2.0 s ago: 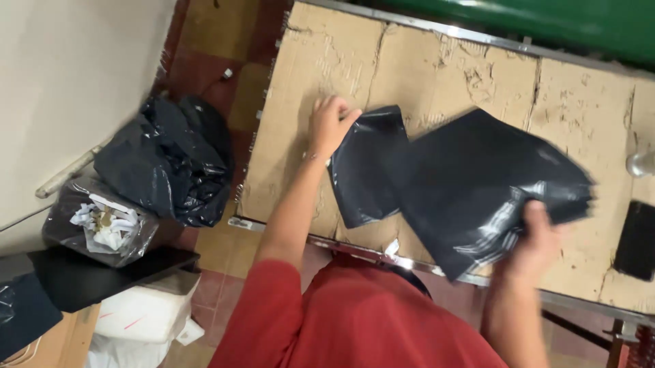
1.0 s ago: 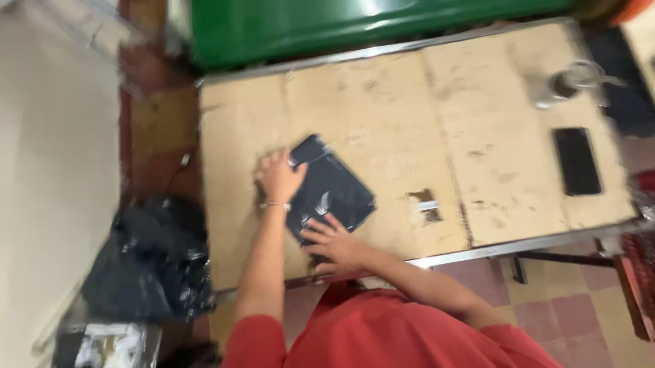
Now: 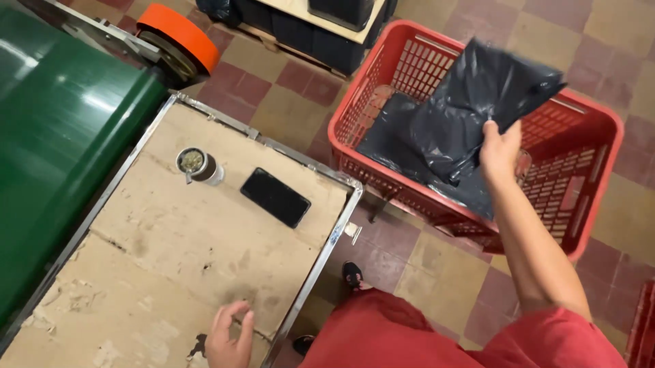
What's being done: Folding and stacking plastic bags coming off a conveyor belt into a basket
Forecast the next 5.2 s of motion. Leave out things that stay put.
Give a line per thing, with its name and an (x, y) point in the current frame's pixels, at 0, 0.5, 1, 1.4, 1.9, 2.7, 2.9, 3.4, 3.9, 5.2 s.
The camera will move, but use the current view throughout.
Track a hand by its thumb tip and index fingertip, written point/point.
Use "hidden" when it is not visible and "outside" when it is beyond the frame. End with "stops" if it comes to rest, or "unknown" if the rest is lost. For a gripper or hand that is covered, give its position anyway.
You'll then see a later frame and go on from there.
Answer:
folded black plastic bag: (483, 102) (405, 135) (404, 136) (403, 138) (392, 136) hidden hidden hidden hidden hidden
left hand: (248, 312)/(249, 307) (252, 319)/(253, 317) (263, 304)/(264, 303) (262, 303)/(263, 302) (254, 331)/(253, 327) outside outside outside outside outside
right hand: (490, 124)/(499, 108) (425, 140)/(429, 135) (424, 142)/(426, 135) (426, 145)/(429, 144) (407, 119)/(416, 122) (161, 261)/(163, 257) (137, 242)/(144, 242) (85, 209)/(107, 212) (170, 311)/(174, 318) outside

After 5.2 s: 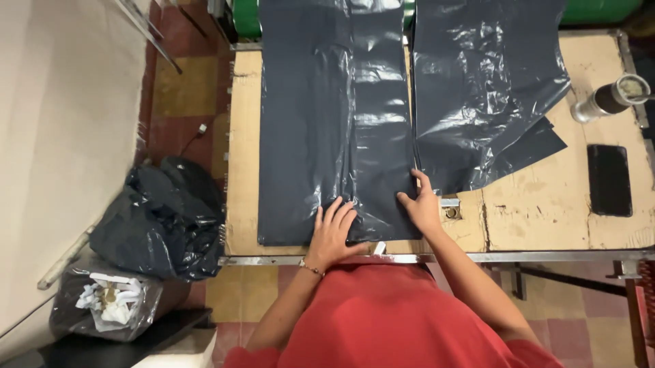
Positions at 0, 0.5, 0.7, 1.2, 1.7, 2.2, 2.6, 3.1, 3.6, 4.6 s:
black plastic bag: (336, 121) (322, 199) (308, 186) (333, 117) (332, 112) (333, 116) (338, 173) (341, 180) (344, 197) (313, 176)
black plastic bag: (489, 92) (489, 92) (489, 92) (489, 92) (489, 92) (489, 92) (489, 92) (489, 92) (489, 92) outside
left hand: (365, 244)/(352, 214) (222, 336)/(239, 317) (214, 306)/(192, 317) (255, 100)/(250, 113) (278, 107)/(255, 90) (290, 118)/(311, 121) (253, 145)/(267, 144) (299, 236)/(293, 237) (286, 179)/(301, 203) (457, 170)/(464, 132)
right hand: (402, 195)/(416, 172) (493, 261)/(461, 255) (501, 263)/(481, 255) (379, 85)/(387, 80) (373, 81)/(395, 68) (379, 76)/(398, 55) (406, 195)/(402, 190) (330, 235)/(319, 219) (377, 226)/(373, 226) (488, 196)/(481, 198)

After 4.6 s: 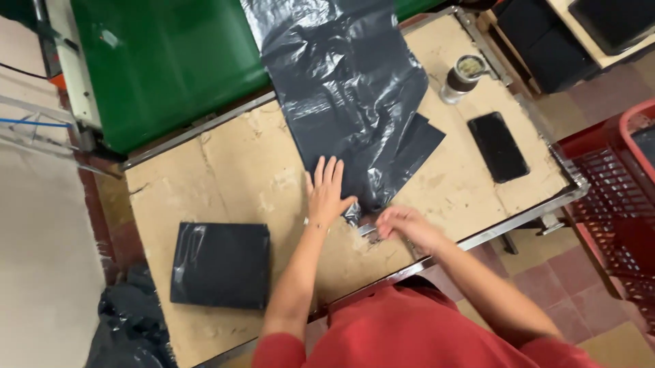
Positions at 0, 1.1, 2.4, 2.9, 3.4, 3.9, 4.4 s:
black plastic bag: (348, 102) (347, 170) (351, 171) (362, 169) (373, 201) (377, 205) (391, 211)
left hand: (352, 200)/(340, 165) (252, 143)/(273, 136) (381, 185)/(362, 161) (291, 170)/(314, 159) (328, 253)/(302, 235) (326, 274)/(332, 271) (388, 290)/(383, 290)
right hand: (382, 217)/(378, 221) (463, 160)/(462, 153) (370, 105)/(390, 89) (404, 115)/(407, 100) (455, 181)/(434, 171) (458, 198)/(447, 198) (397, 265)/(378, 244)

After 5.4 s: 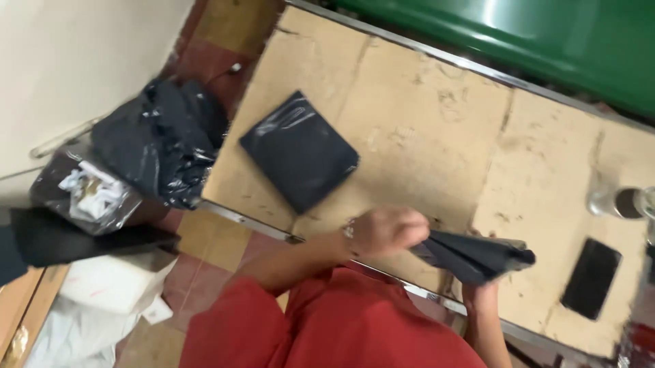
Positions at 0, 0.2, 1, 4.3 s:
black plastic bag: (473, 256) (329, 168) (295, 140) outside
left hand: (422, 230)/(423, 226) (297, 140)/(291, 129) (298, 124)/(279, 96) (345, 223)/(349, 216)
right hand: (458, 252)/(460, 243) (365, 200)/(374, 185) (282, 214)/(274, 188) (468, 240)/(480, 231)

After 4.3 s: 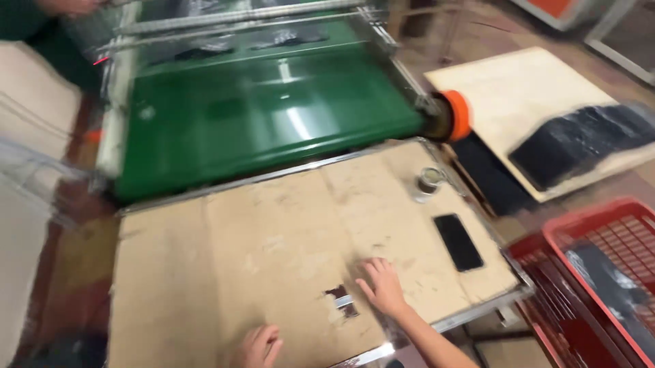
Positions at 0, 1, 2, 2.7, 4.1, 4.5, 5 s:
black plastic bag: (192, 43) (192, 43) (192, 43) (205, 257) (209, 266) (216, 271) (221, 300)
left hand: (274, 347)/(273, 337) (239, 248)/(240, 247) (188, 197)/(206, 200) outside/(219, 356) (213, 318)/(190, 309) (258, 288)/(241, 272) (137, 296)/(166, 289)
right hand: (357, 279)/(360, 266) (335, 220)/(338, 221) (345, 154)/(341, 163) (295, 305)/(299, 273) (279, 235)/(286, 226) (248, 210)/(247, 185) (287, 304)/(281, 302)

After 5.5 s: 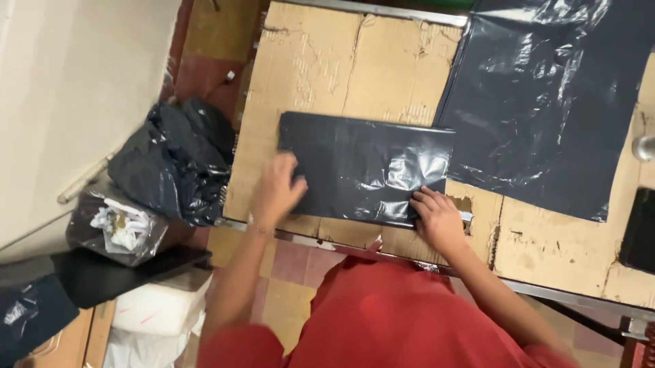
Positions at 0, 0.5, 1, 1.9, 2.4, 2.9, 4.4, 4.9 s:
black plastic bag: (363, 170) (350, 198) (380, 190) (323, 148) stops
black plastic bag: (542, 102) (542, 102) (542, 102) (573, 78) outside (564, 165) (504, 128) (501, 189)
left hand: (303, 186)/(295, 162) (350, 256)/(339, 249) (338, 176)/(328, 174) (459, 198)/(465, 154) (451, 247)/(425, 241) (420, 66)/(421, 74) (454, 106)/(457, 118) (406, 116)/(403, 128)
right hand: (417, 218)/(411, 203) (340, 257)/(333, 239) (400, 210)/(397, 223) (593, 160)/(598, 165) outside outside (585, 76)/(594, 71) (555, 254)/(550, 243)

